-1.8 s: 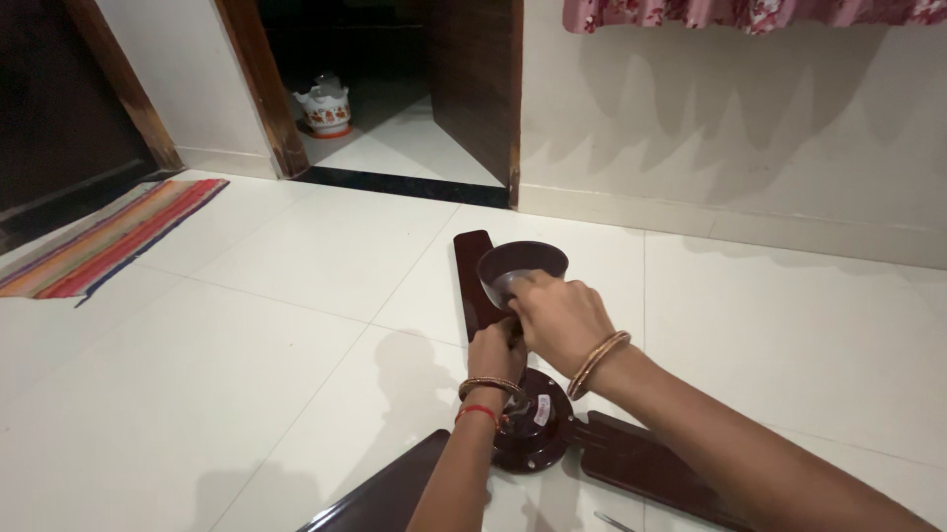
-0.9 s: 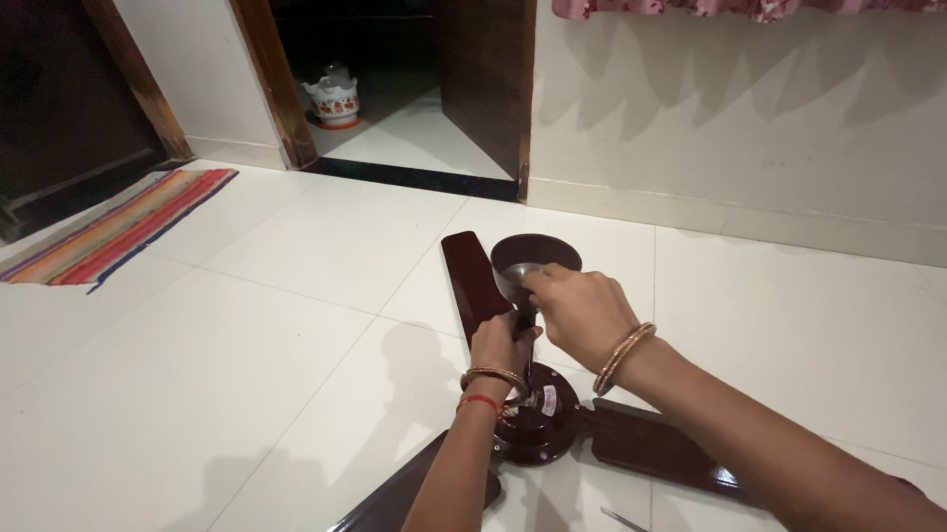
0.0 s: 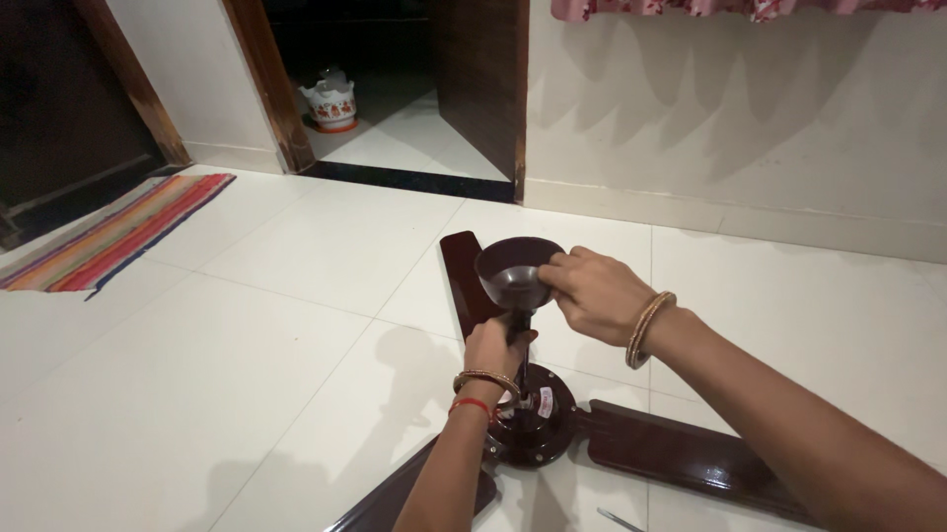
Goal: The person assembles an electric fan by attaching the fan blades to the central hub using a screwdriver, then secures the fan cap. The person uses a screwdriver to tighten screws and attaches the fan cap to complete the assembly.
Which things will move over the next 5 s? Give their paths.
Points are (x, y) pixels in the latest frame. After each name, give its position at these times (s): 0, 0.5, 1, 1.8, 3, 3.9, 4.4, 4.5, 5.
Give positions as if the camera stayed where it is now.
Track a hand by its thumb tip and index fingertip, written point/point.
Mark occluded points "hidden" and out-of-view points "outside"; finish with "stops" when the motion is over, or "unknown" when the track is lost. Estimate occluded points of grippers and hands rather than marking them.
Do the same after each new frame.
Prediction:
dark brown cup-shaped fan cap: (519, 272) (521, 272) (517, 278) (514, 285) (506, 281) (508, 281) (502, 283) stops
dark brown three-blade ceiling fan: (530, 415) (530, 417) (530, 425) (516, 421) (511, 421) stops
left hand: (533, 335)/(524, 322) (533, 336)/(524, 322) (526, 355)/(510, 333) (491, 252)/(470, 261) (500, 274)/(477, 265) (467, 274)/(461, 266) (487, 270)/(473, 252) (479, 258)/(477, 244) (462, 283)/(447, 278)
right hand: (558, 295)/(544, 280) (526, 317)/(546, 285) (546, 320)/(537, 269) (501, 361)/(504, 348) (496, 355)/(502, 347) (494, 357)/(498, 348) (493, 357)/(497, 344) (494, 359)/(497, 348) (493, 359)/(499, 352)

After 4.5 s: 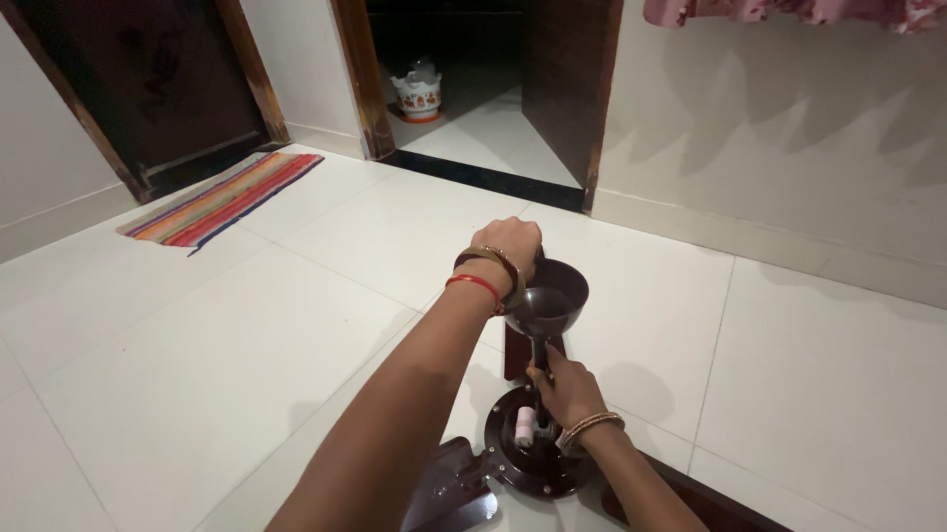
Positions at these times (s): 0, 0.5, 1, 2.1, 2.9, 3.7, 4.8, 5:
left hand: (526, 267)/(526, 252) (503, 289)/(491, 282) (545, 270)/(552, 264) (521, 272)/(523, 260) (534, 269)/(543, 263) (509, 299)/(501, 277) (521, 296)/(512, 276) (554, 286)/(553, 275)
right hand: (531, 370)/(536, 360) (530, 370)/(537, 364) (529, 370)/(535, 361) (533, 393)/(537, 384) stops

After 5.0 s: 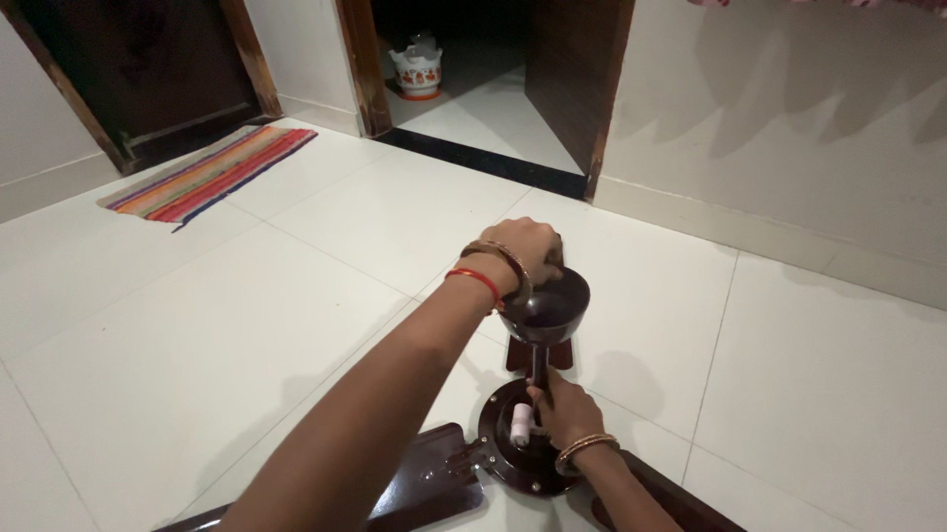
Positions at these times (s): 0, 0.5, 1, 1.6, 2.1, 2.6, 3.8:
left hand: (556, 276)/(555, 264) (519, 275)/(510, 268) (531, 275)/(526, 261) (512, 291)/(506, 284) (539, 276)/(534, 264) (541, 279)/(547, 265) (524, 285)/(520, 272)

